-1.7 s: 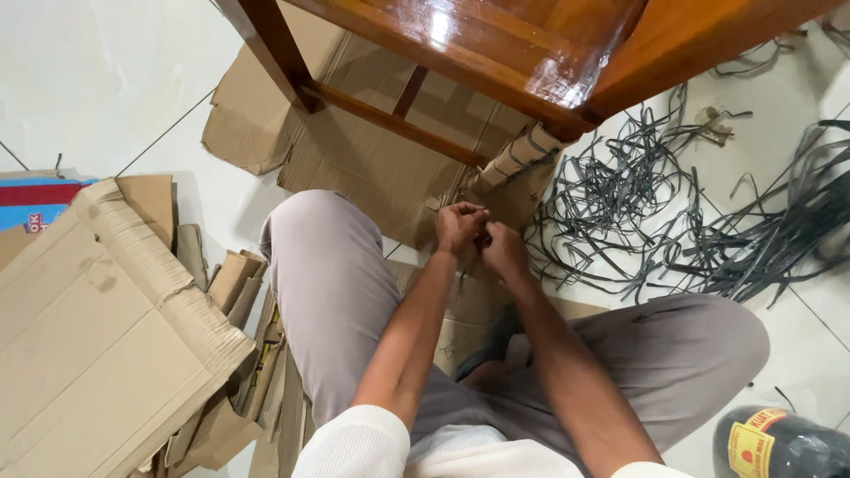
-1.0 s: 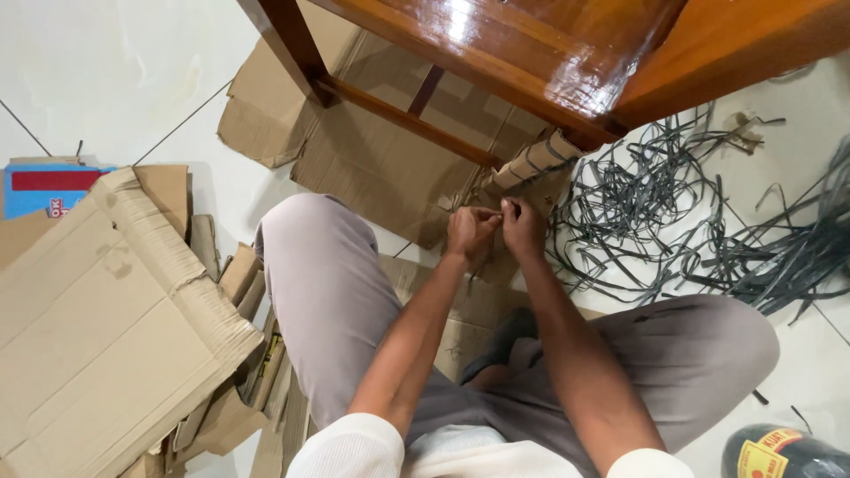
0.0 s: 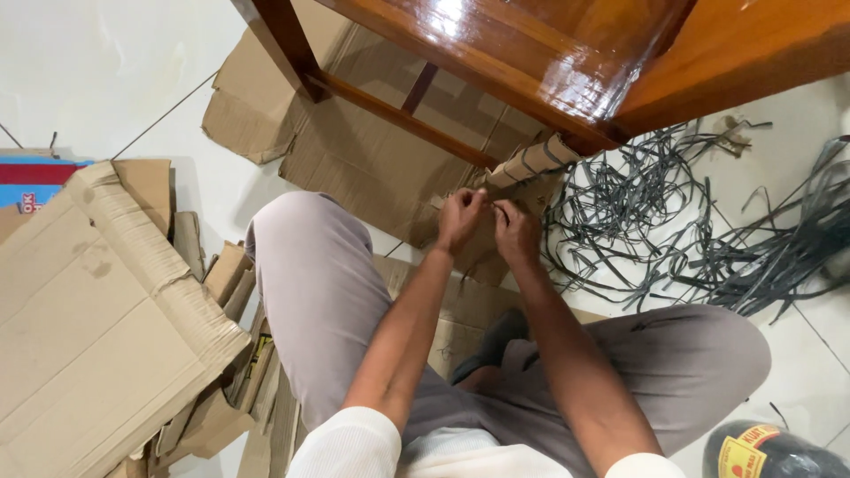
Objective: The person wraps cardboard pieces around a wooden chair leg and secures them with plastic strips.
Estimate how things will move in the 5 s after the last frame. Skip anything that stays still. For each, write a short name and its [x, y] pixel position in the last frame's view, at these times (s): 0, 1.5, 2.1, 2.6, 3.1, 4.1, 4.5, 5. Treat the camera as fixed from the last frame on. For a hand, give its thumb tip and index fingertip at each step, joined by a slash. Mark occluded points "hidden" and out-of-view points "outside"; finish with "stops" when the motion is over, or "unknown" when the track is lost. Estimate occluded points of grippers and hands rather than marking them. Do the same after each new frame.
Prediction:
left hand: [483, 190]/[481, 198] [476, 216]/[474, 206] [469, 208]/[467, 199] [471, 213]/[476, 193] [487, 213]/[488, 206] [485, 195]/[484, 190] stops
right hand: [498, 210]/[497, 202] [506, 207]/[513, 204] [525, 205]/[532, 190] [508, 205]/[508, 203] [500, 208]/[499, 198] stops

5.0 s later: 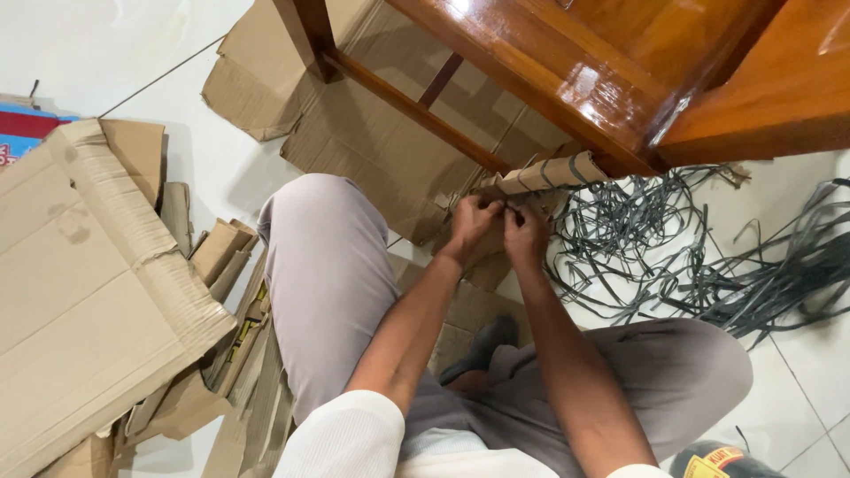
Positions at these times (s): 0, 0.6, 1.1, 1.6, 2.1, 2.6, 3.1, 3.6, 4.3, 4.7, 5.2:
thin black plastic strip: [505, 206] [502, 206] [503, 201] [503, 198] [521, 219] [520, 229] [509, 225] [511, 231] [505, 228] [488, 237] [487, 214]
left hand: [500, 202]/[491, 204] [495, 203]/[497, 199] [484, 192]/[480, 190] [479, 190]/[475, 186] [482, 197]/[475, 172] [492, 198]/[487, 180] [486, 211]/[482, 200] [482, 233]/[481, 222] [494, 223]/[489, 220] [488, 210]/[480, 207] [452, 178]/[453, 187]
right hand: [508, 209]/[512, 205] [504, 214]/[505, 207] [523, 209]/[528, 207] [528, 213]/[533, 205] [523, 214]/[529, 210] [532, 225]/[538, 220] [531, 244]/[533, 240] [556, 238]/[571, 225] [523, 233]/[529, 227] [498, 254]/[498, 253] [525, 252]/[527, 255]

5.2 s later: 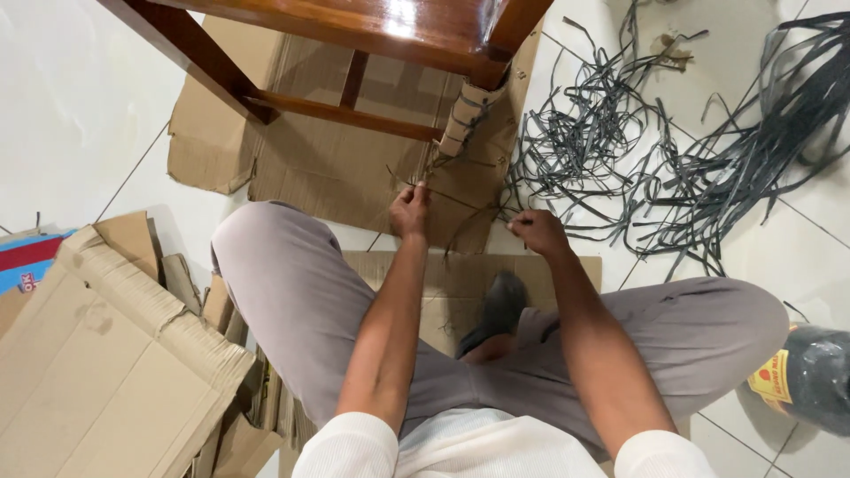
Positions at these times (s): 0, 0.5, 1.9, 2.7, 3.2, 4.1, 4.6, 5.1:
thin black plastic strip: [462, 203] [463, 207] [455, 207] [452, 230] [463, 207] [475, 210] [462, 228] [461, 235]
left hand: [420, 182]/[426, 189] [444, 190]/[441, 196] [415, 201]/[413, 205] [421, 197]/[413, 189] [430, 190]/[423, 170] [428, 206]/[422, 206] [444, 223]/[441, 214] [454, 220]/[450, 222]
right hand: [508, 225]/[513, 227] [484, 216]/[490, 197] [486, 205]/[491, 214] [480, 201]/[479, 202] [487, 182]/[481, 182] [519, 191]/[517, 180] [477, 226]/[480, 221] [465, 240]/[467, 229]

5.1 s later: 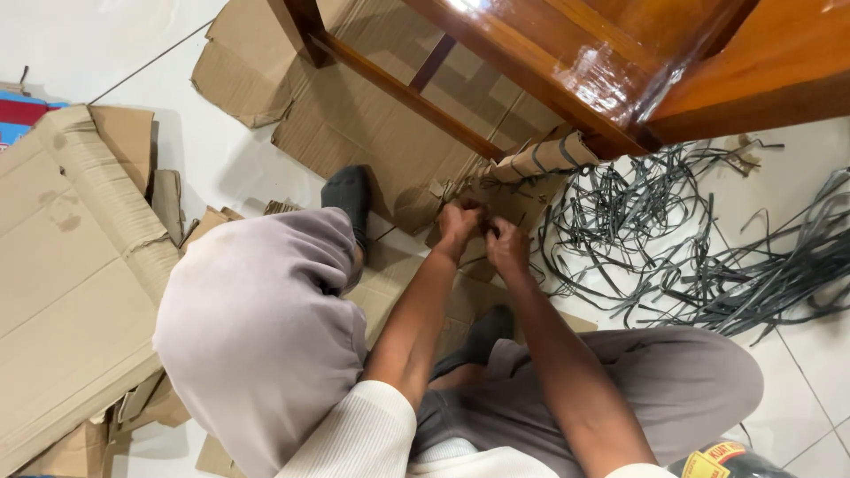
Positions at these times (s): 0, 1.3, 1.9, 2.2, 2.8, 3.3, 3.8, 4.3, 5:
thin black plastic strip: [486, 223] [488, 205] [487, 203] [487, 201] [484, 207] [488, 201] [496, 200] [488, 203] [485, 201]
left hand: [486, 207]/[478, 206] [484, 210]/[483, 204] [474, 192]/[480, 193] [480, 199]/[487, 197] [477, 211]/[479, 200] [468, 211]/[469, 205] [470, 200]/[469, 194] [468, 207]/[467, 209] [473, 196]/[469, 194]
right hand: [489, 230]/[494, 219] [498, 211]/[495, 196] [498, 209]/[497, 198] [497, 207]/[498, 199] [490, 213]/[489, 204] [510, 204]/[518, 199] [515, 191]/[527, 198] [502, 213]/[505, 200] [491, 206]/[492, 198]

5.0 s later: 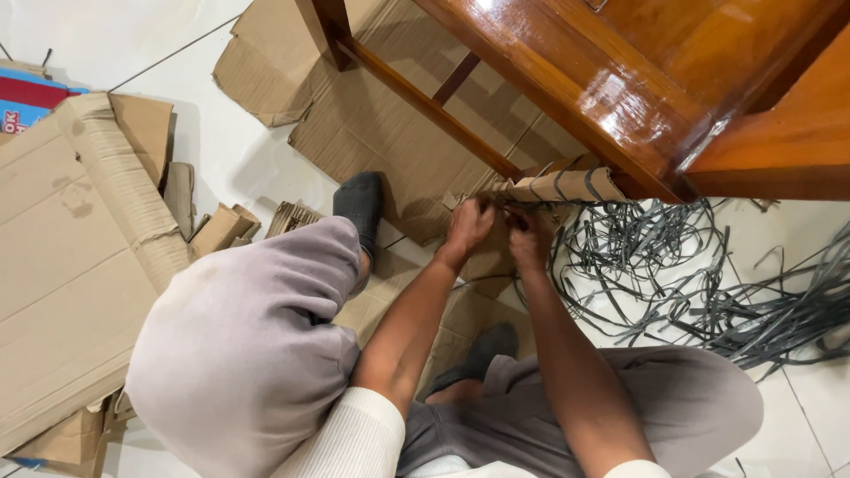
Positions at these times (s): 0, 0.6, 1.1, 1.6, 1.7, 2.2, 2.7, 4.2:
thin black plastic strip: [503, 211] [503, 211] [502, 211] [499, 211] [499, 211] [498, 213] [500, 218] [509, 243]
left hand: [492, 206]/[488, 203] [498, 212]/[490, 209] [502, 207]/[495, 203] [499, 212]/[498, 203] [490, 215]/[493, 202] [484, 211]/[476, 203] [485, 208]/[485, 199] [515, 212]/[510, 206]
right hand: [510, 216]/[511, 209] [510, 218]/[510, 210] [508, 216]/[509, 205] [505, 215]/[506, 207] [505, 217]/[505, 209] [513, 224]/[517, 218] [509, 225]/[519, 224] [495, 240]/[500, 240]

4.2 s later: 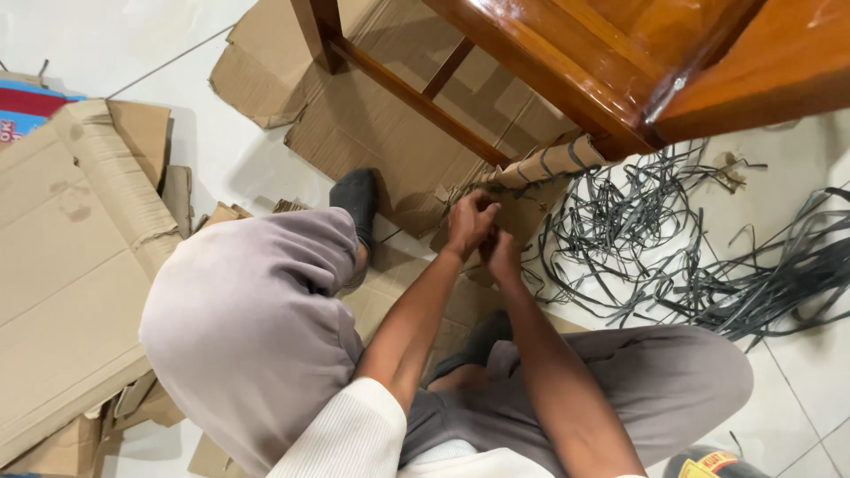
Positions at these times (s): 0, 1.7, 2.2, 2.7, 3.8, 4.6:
varnished wooden chair: [598, 60] [601, 53] [589, 42] [583, 19] [524, 9] [524, 9]
thin black plastic strip: [494, 234] [507, 297] [507, 297] [507, 297] [507, 297] hidden
right hand: [482, 236]/[488, 236] [762, 142]/[799, 124] [780, 109]/[818, 87] [832, 76]/outside [652, 178]/[703, 170] [374, 275]/[375, 248]

